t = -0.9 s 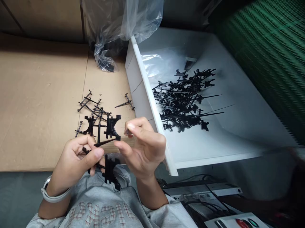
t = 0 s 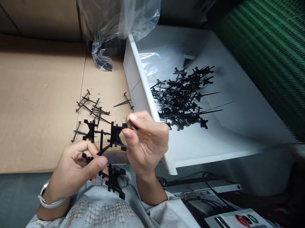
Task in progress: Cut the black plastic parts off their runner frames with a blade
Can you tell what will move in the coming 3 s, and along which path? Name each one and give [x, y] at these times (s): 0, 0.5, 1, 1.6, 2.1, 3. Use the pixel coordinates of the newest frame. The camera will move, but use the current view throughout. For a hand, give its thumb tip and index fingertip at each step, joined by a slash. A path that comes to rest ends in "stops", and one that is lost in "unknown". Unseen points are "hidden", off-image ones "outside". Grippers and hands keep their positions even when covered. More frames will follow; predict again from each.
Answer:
small metal blade: [132, 125] [129, 124] [124, 134] [117, 133] [110, 143] [100, 132]
black runner frame: [101, 152] [101, 151] [89, 130] [89, 131] [86, 129] [78, 134]
black plastic part: [117, 136] [117, 133] [98, 109] stops
black plastic part: [115, 179] [117, 178] [105, 149] [106, 149] [103, 139] [94, 122]
black plastic part: [90, 130] [91, 129] [77, 116] [76, 117] [68, 118] [63, 124]
black plastic part: [88, 159] [89, 158] [81, 147] [80, 148] [82, 148] [74, 150]
left hand: [109, 155]/[98, 165] [110, 152]/[98, 162] [96, 131]/[89, 142] [95, 133]/[88, 144] [78, 125]/[89, 142] [71, 130]/[78, 144]
right hand: [120, 131]/[132, 116] [121, 130]/[128, 117] [122, 142]/[126, 126] [115, 140]/[117, 130] [103, 127]/[102, 132] [92, 113]/[95, 119]

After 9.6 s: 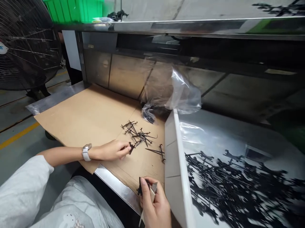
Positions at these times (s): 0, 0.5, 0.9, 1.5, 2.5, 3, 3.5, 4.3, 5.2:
small metal blade: [149, 201] [140, 162] [130, 169] [140, 172] [131, 160] [135, 166] [136, 168] [139, 169] [138, 171]
black plastic part: [131, 148] [117, 155] [119, 154] [124, 153] [125, 156] [127, 161] [128, 164] [131, 165] [129, 166]
black plastic part: [141, 187] [134, 164] [137, 158] stops
left hand: [133, 150]/[125, 157] [121, 149]/[119, 158] [120, 148]/[122, 153] [128, 149]/[128, 157] [126, 150]/[124, 163] [127, 154]/[122, 169] [126, 156]/[122, 172] [130, 157]/[124, 171] [129, 159]/[123, 172]
right hand: [141, 179]/[141, 184] [133, 158]/[134, 160] [118, 164]/[120, 166] [129, 160]/[129, 163] [122, 168]/[130, 153] [124, 167]/[128, 165] [129, 167]/[129, 167] [128, 168]/[131, 169] [129, 170]/[133, 170]

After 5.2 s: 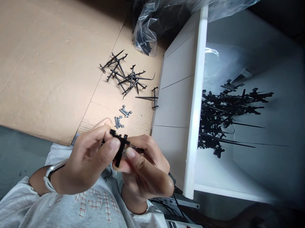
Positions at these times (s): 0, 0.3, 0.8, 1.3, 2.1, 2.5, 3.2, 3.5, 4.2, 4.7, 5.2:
small metal blade: [134, 149] [134, 146] [133, 146] [133, 146] [132, 141] [133, 142] [134, 146] [134, 147] [135, 140] [136, 139] [140, 142]
black plastic part: [120, 146] [119, 147] [119, 146] [118, 144] [117, 142] [118, 143] [118, 142] [120, 134] [119, 134] [121, 138] [123, 139]
black plastic part: hidden hidden hidden hidden hidden hidden hidden hidden [126, 136] [128, 140] [130, 140]
left hand: [118, 136]/[108, 158] [117, 136]/[108, 157] [115, 136]/[107, 158] [116, 134]/[109, 156] [115, 131]/[108, 154] [118, 131]/[108, 155] [117, 131]/[108, 152] [122, 125]/[118, 152] [125, 128]/[121, 146] [126, 133]/[124, 150] [129, 132]/[124, 152]
right hand: [119, 147]/[127, 152] [117, 147]/[124, 148] [119, 147]/[122, 149] [124, 144]/[124, 149] [116, 155]/[116, 145] [118, 147]/[122, 146] [120, 143]/[119, 147] [117, 152]/[137, 142] [120, 153]/[136, 136] [123, 157]/[132, 137] [124, 158]/[130, 142]

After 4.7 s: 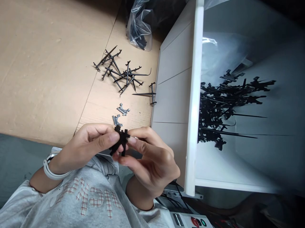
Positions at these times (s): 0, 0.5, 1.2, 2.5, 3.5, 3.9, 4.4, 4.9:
small metal blade: [132, 139] [136, 142] [139, 149] [134, 157] [135, 158] [146, 151] [146, 146] [134, 143]
black plastic part: [117, 139] [119, 140] [119, 143] [120, 148] [122, 150] [124, 147] [123, 141] [116, 139]
black plastic part: [124, 141] [126, 141] [127, 144] [127, 150] [130, 152] [133, 150] [134, 145] [125, 140]
left hand: [121, 134]/[121, 151] [124, 133]/[120, 153] [124, 135]/[116, 157] [124, 139]/[115, 161] [128, 141]/[117, 168] [132, 138]/[123, 159] [130, 133]/[122, 151] [122, 130]/[117, 149]
right hand: [120, 159]/[127, 138] [121, 160]/[125, 143] [116, 149]/[127, 150] [133, 159]/[122, 163] [137, 161]/[125, 164] [116, 164]/[163, 153] [128, 160]/[157, 150] [119, 156]/[138, 143]

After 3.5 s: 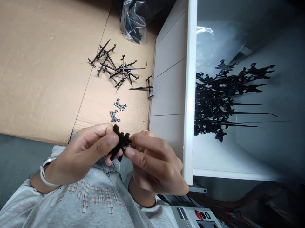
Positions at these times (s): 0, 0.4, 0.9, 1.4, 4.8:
small metal blade: [130, 148] [140, 141] [140, 135] [128, 133] [126, 147]
black plastic part: [117, 141] [119, 139] [118, 133] [111, 131] [111, 141]
black plastic part: [124, 142] [128, 141] [128, 136] [119, 131] [119, 141]
left hand: [122, 131]/[113, 159] [126, 128]/[119, 151] [124, 123]/[118, 143] [116, 120]/[113, 142] [110, 132]/[108, 152]
right hand: [132, 152]/[120, 155] [113, 156]/[155, 139] [123, 150]/[150, 137] [114, 147]/[131, 133] [124, 149]/[111, 146]

